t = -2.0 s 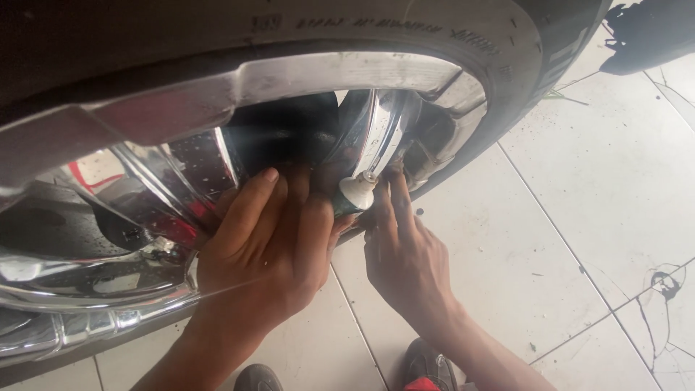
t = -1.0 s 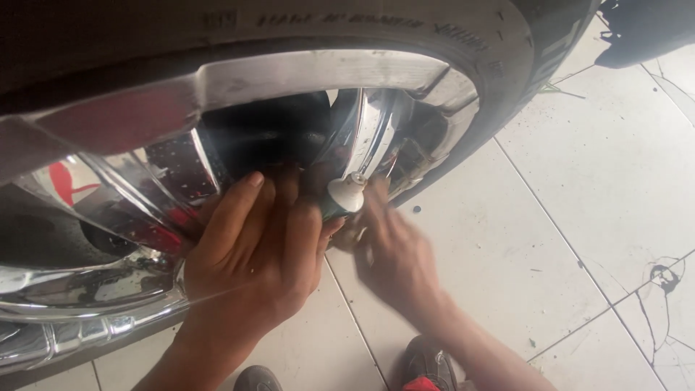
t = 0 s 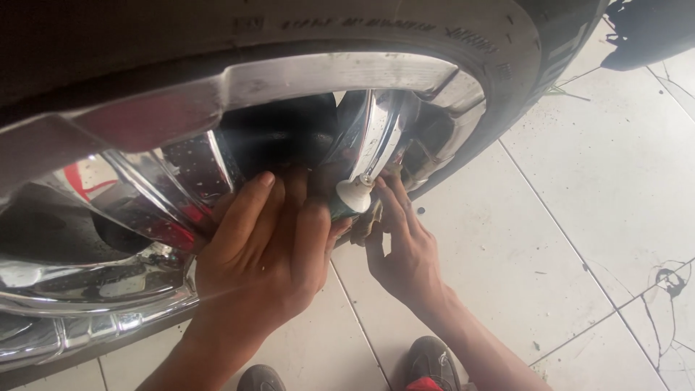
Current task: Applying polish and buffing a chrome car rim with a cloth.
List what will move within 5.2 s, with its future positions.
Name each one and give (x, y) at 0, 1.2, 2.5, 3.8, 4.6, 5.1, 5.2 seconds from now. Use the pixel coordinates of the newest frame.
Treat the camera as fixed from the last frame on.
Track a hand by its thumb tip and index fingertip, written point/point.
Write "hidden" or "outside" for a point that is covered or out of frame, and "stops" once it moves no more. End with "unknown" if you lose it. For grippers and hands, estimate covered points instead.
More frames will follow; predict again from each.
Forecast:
green polish tube with white nozzle: (338, 206) (335, 232) (340, 309) (358, 312) (358, 312) (327, 304) (324, 305)
dirty beige buffing cloth: (369, 217) (389, 306) (375, 302) hidden hidden hidden hidden
left hand: (346, 212)/(310, 202) (338, 229)/(313, 229) (335, 301)/(344, 295) (356, 320)/(358, 331) (355, 320)/(357, 331) (331, 316)/(345, 308) (328, 316)/(342, 309)
right hand: (378, 228)/(380, 179) (393, 252)/(375, 218) (355, 301)/(354, 258) (365, 317)/(383, 266) (364, 315)/(377, 272) (390, 259)/(417, 201) (386, 239)/(416, 183)

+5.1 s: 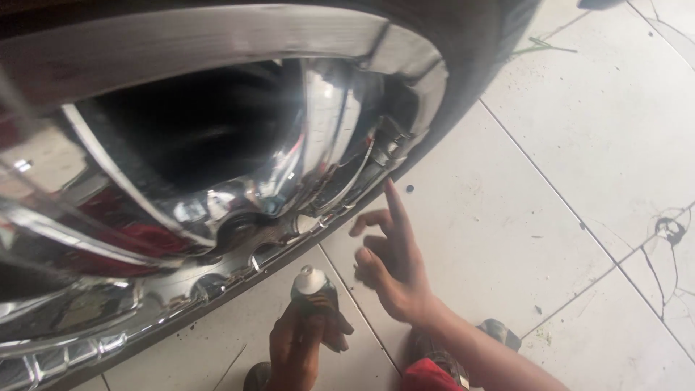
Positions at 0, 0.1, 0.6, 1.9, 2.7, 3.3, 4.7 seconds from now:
green polish tube with white nozzle: (313, 300) (310, 301) (303, 302) stops
left hand: (317, 312)/(333, 302) (313, 312)/(330, 302) (311, 315)/(323, 305) stops
right hand: (366, 250)/(392, 184) (360, 229)/(390, 164) (370, 192)/(389, 133) (367, 189)/(384, 125) (348, 211)/(361, 160) (348, 210)/(366, 163) (354, 211)/(366, 158)

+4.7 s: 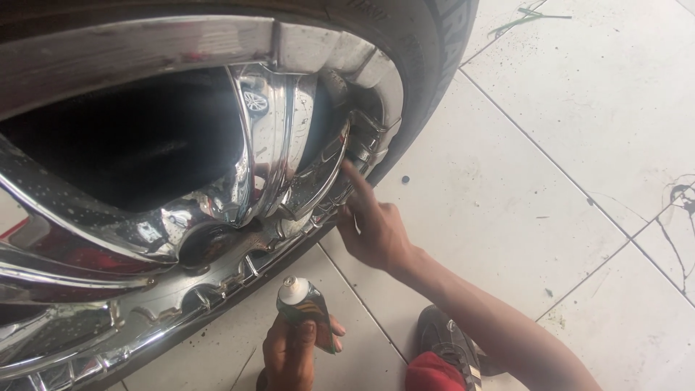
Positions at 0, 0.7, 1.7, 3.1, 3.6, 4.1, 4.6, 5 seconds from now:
dirty beige buffing cloth: hidden (367, 217) hidden hidden hidden (376, 218) (351, 226) (369, 219)
right hand: (345, 211)/(348, 158) (327, 237)/(311, 206) (350, 191)/(365, 122) (352, 197)/(364, 154) (344, 221)/(353, 175) (334, 233)/(335, 193) (314, 250)/(303, 219) (320, 237)/(313, 199)

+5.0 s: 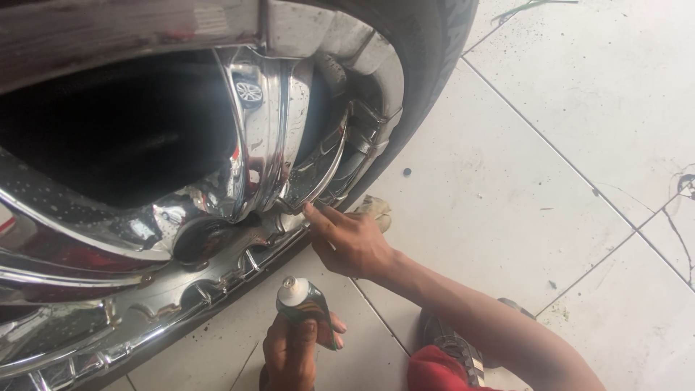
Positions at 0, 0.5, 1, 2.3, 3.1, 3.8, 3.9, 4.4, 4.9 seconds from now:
dirty beige buffing cloth: (371, 214) hidden hidden hidden hidden (357, 220) (367, 218) (426, 204) (377, 197)
right hand: (321, 233)/(314, 194) (350, 194)/(365, 134) (351, 197)/(362, 136) (320, 225)/(310, 195) (354, 186)/(361, 128) (327, 241)/(315, 203) (352, 229)/(341, 190) (425, 165)/(419, 146) (390, 194)/(379, 171)

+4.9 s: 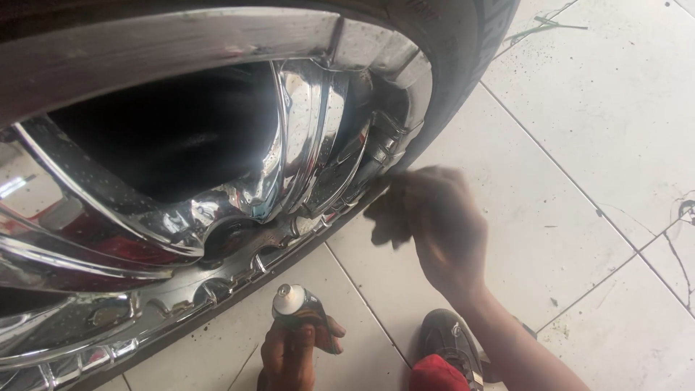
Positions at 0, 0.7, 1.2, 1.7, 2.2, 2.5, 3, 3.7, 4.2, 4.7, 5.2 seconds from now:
green polish tube with white nozzle: (296, 313) (274, 333) (304, 224) (315, 192) (308, 184) (308, 188) (311, 185) (314, 182) (316, 189) (304, 180) (318, 181)
dirty beige buffing cloth: (393, 213) (361, 175) (382, 159) (381, 158) (376, 166) (353, 201) (350, 190) (330, 223) (348, 210) (339, 220) (338, 219)
left hand: (306, 321)/(320, 316) (288, 306)/(257, 308) (283, 226)/(251, 223) (294, 205)/(259, 209) (286, 204)/(253, 204) (287, 207)/(253, 206) (284, 203)/(256, 204) (287, 202)/(261, 206) (287, 212)/(258, 214) (284, 209)/(258, 220) (291, 204)/(264, 215)
right hand: (406, 211)/(396, 188) (350, 215)/(358, 181) (343, 223)/(382, 156) (341, 214)/(373, 158) (325, 216)/(362, 156) (308, 243)/(352, 174) (345, 208)/(356, 162) (316, 258)/(340, 199) (340, 234)/(345, 192) (338, 245)/(336, 198) (324, 248)/(335, 202)

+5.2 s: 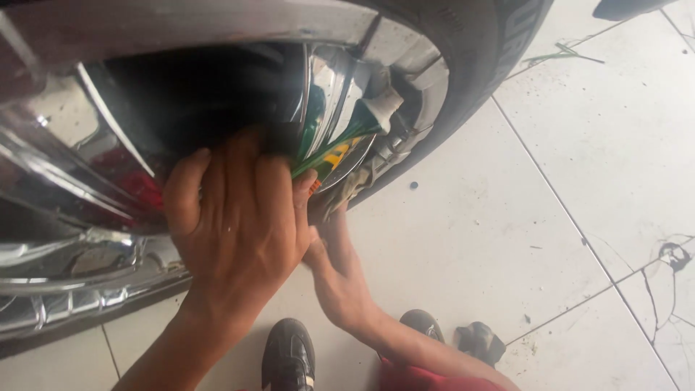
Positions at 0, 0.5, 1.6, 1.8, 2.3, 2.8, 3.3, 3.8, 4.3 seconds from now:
dirty beige buffing cloth: (341, 195) (341, 190) (327, 214) (331, 204) (345, 200) (372, 177) (369, 188) (361, 191) (329, 206)
right hand: (324, 219)/(340, 179) (292, 239)/(314, 191) (294, 250)/(304, 231) (292, 246)/(307, 234) (315, 228)/(322, 186) (345, 199)/(350, 177) (347, 208)/(351, 175) (328, 225)/(336, 185) (270, 255)/(295, 202)

